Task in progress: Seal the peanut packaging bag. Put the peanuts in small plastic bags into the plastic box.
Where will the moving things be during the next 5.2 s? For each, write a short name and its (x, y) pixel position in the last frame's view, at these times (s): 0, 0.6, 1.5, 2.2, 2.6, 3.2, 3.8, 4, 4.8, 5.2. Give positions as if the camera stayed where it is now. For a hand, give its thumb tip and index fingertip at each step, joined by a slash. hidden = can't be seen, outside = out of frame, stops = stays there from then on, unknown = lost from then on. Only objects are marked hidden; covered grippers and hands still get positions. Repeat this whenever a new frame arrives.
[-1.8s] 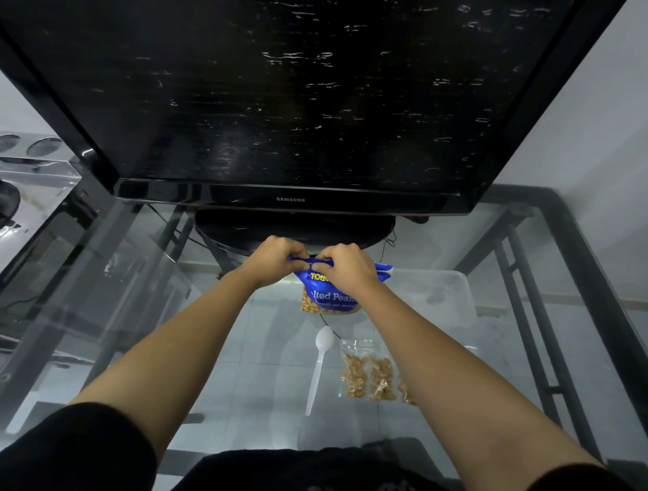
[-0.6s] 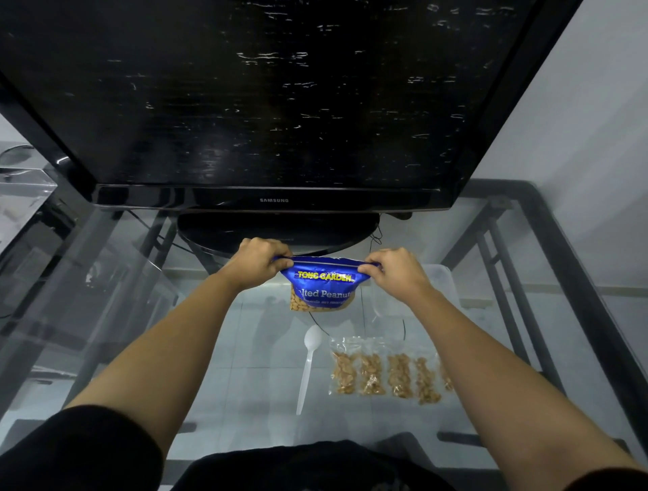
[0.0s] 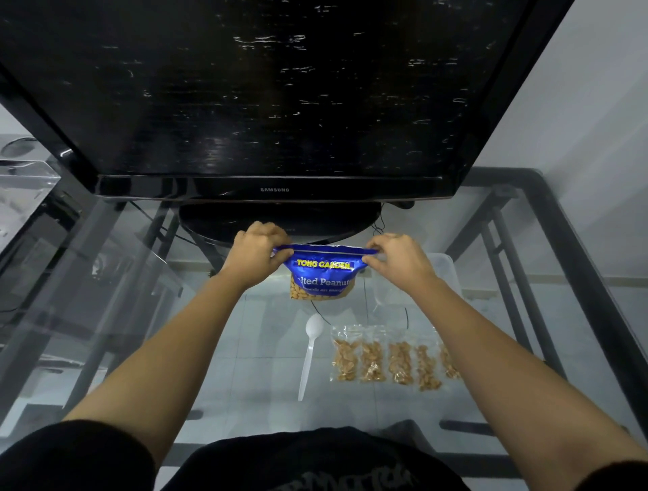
small clear bag of peanuts: (345, 356) (345, 356) (346, 356) (364, 370) (371, 373) (347, 360) (369, 363) stops
small clear bag of peanuts: (373, 357) (373, 357) (373, 357) (373, 357) (373, 357) (369, 358) (377, 363) (381, 357) (415, 362) (429, 376)
left hand: (291, 249)/(287, 233) (337, 335)/(337, 315) (340, 331)/(339, 325) (353, 337)/(350, 339) (349, 347)/(347, 344) (330, 356)/(329, 358) (368, 353)/(366, 334) (376, 341)/(372, 331) (411, 324)/(408, 323) (413, 333)/(410, 337)
right hand: (365, 256)/(369, 241) (367, 328)/(364, 319) (361, 334)/(360, 329) (364, 334)/(363, 338) (373, 335)/(371, 337) (377, 337)/(380, 320) (378, 343)/(377, 338) (390, 329)/(391, 318) (420, 322)/(414, 324) (430, 329)/(428, 334)

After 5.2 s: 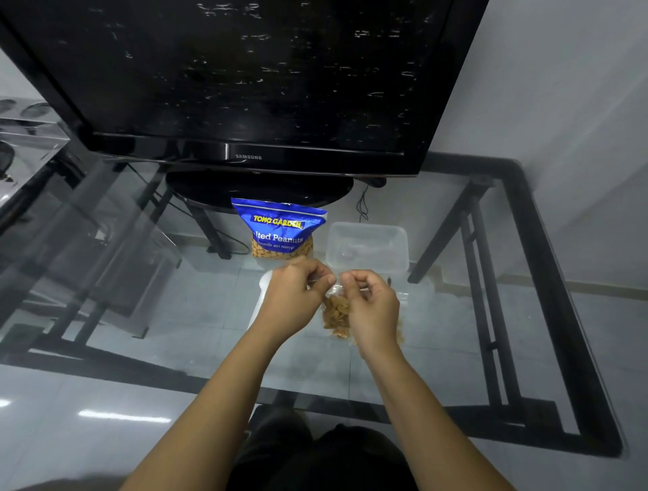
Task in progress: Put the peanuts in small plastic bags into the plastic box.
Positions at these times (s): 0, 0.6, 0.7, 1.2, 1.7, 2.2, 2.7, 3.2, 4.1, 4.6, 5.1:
small clear bag of peanuts: (337, 311) (329, 298) (323, 295) (303, 301) (307, 299) (313, 297) stops
small clear bag of peanuts: hidden hidden hidden (341, 316) (334, 314) (339, 305) (346, 308) (351, 310) (325, 312) stops
small clear bag of peanuts: (363, 332) (363, 332) (363, 332) (363, 332) (363, 332) (363, 332) (363, 332) (363, 332) (362, 320) (362, 319) (352, 307)
left hand: (329, 273)/(327, 277) (312, 290)/(311, 288) (312, 309)/(311, 298) (299, 313)/(296, 312) (325, 299)/(325, 283) (336, 278)/(338, 283) (350, 275)/(348, 279) (336, 280)/(330, 285) (322, 314)/(316, 301) (324, 310)/(315, 299) (346, 283)/(350, 284)
right hand: (345, 272)/(342, 275) (347, 273)/(342, 275) (342, 271)/(337, 273) (350, 298)/(355, 285) (342, 296)/(342, 295) (360, 275)/(355, 276) (360, 273)/(355, 276) (366, 275)/(361, 279) (372, 323)/(374, 312) (366, 324)/(363, 308) (368, 287)/(372, 282)

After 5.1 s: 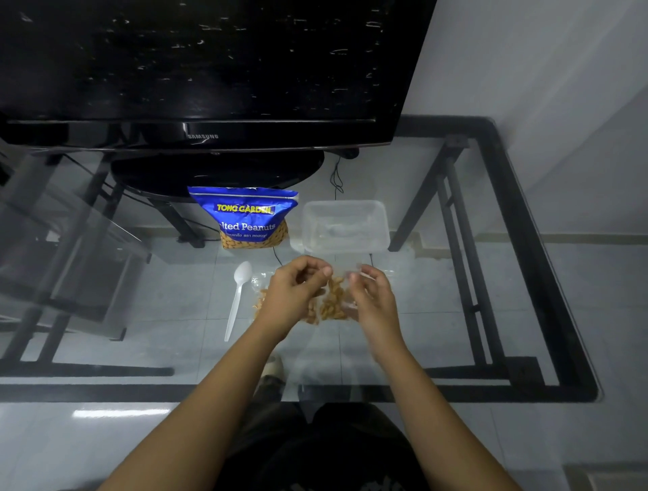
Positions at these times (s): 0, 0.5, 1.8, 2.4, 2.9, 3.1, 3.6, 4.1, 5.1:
small clear bag of peanuts: (334, 298) (335, 282) (344, 295) (328, 300) (327, 303) (325, 309) stops
small clear bag of peanuts: hidden hidden hidden (375, 297) (370, 301) (354, 300) (352, 303) (362, 295) (350, 301)
left hand: (326, 271)/(330, 271) (328, 258)/(333, 253) (331, 266)/(324, 275) (326, 297)/(320, 301) (330, 293)/(317, 284) (343, 276)/(338, 269) (344, 271)/(345, 268) (351, 266)/(347, 271) (353, 306)/(339, 299)
right hand: (350, 273)/(353, 267) (353, 256)/(347, 255) (357, 263)/(351, 265) (377, 291)/(381, 280) (368, 298)/(372, 281) (354, 297)/(361, 276) (362, 268)/(355, 269) (374, 266)/(366, 268) (365, 275)/(365, 276)

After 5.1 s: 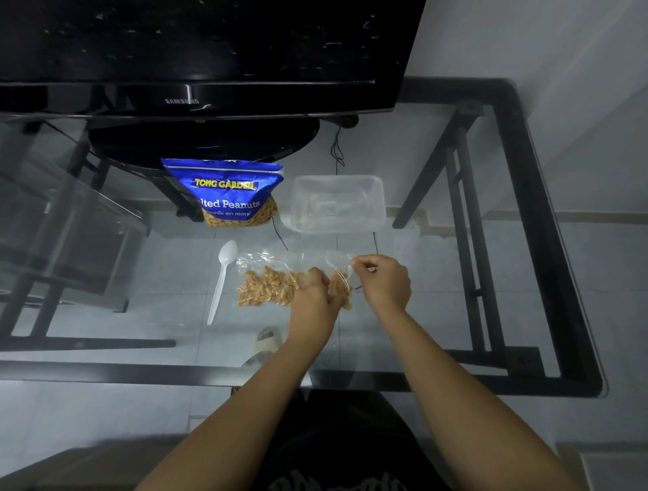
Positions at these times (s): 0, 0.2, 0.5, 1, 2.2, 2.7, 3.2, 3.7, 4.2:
small clear bag of peanuts: (292, 284) (292, 284) (292, 284) (292, 284) (292, 284) (292, 284) (306, 287) (321, 288) (331, 202)
small clear bag of peanuts: (315, 292) (315, 292) (315, 292) (315, 292) (315, 292) (315, 292) (318, 285) (335, 286) (345, 203)
small clear bag of peanuts: (340, 285) (345, 287) (341, 286) (341, 286) (341, 286) (338, 285) (337, 287) (354, 286) (363, 199)
clear plastic box lid: (338, 203) (338, 203) (338, 203) (338, 203) (419, 219) (419, 213) stops
left hand: (342, 291)/(327, 283) (345, 286)/(327, 280) (299, 228)/(286, 218) (300, 216)/(284, 206) (283, 223)/(278, 216) (292, 288)/(278, 280) (302, 278)/(297, 279) (330, 290)/(322, 281) (335, 204)/(332, 199)
right hand: (357, 258)/(357, 259) (357, 257)/(364, 250) (380, 224)/(396, 210) (373, 221)/(389, 202) (428, 243)/(455, 227) (334, 305)/(341, 284) (344, 303)/(341, 290) (353, 293)/(373, 275) (363, 204)/(371, 191)

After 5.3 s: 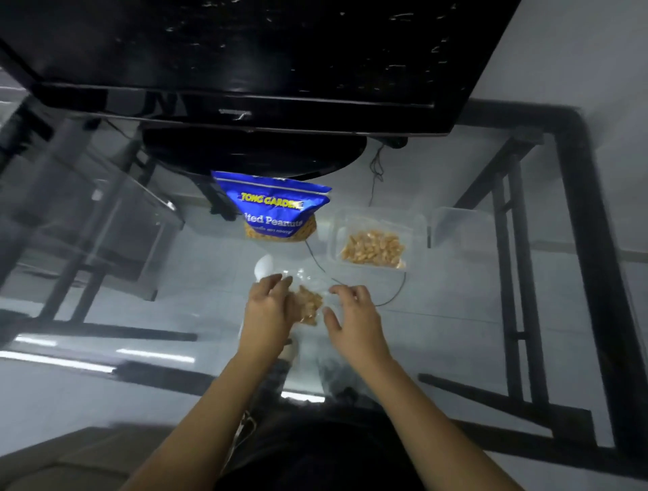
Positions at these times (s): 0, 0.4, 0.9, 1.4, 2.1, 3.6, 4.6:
small clear bag of peanuts: (293, 298) (314, 310) (346, 322) (358, 309) (370, 250) hidden hidden
small clear bag of peanuts: (309, 304) (325, 317) (362, 329) (377, 308) (389, 247) hidden hidden
clear plastic box lid: (466, 245) (466, 245) (466, 245) (466, 245) (466, 245) (387, 241) (379, 247)
left hand: (287, 301)/(286, 284) (303, 318)/(306, 307) (339, 329)/(343, 310) (349, 311)/(354, 287) (351, 249)/(361, 234) (332, 234)/(333, 225) (331, 242)/(326, 232)
right hand: (326, 306)/(328, 285) (335, 317)/(334, 303) (364, 328)/(374, 314) (377, 320)/(377, 294) (393, 256)/(396, 241) (443, 234)/(445, 221) (428, 240)/(443, 229)

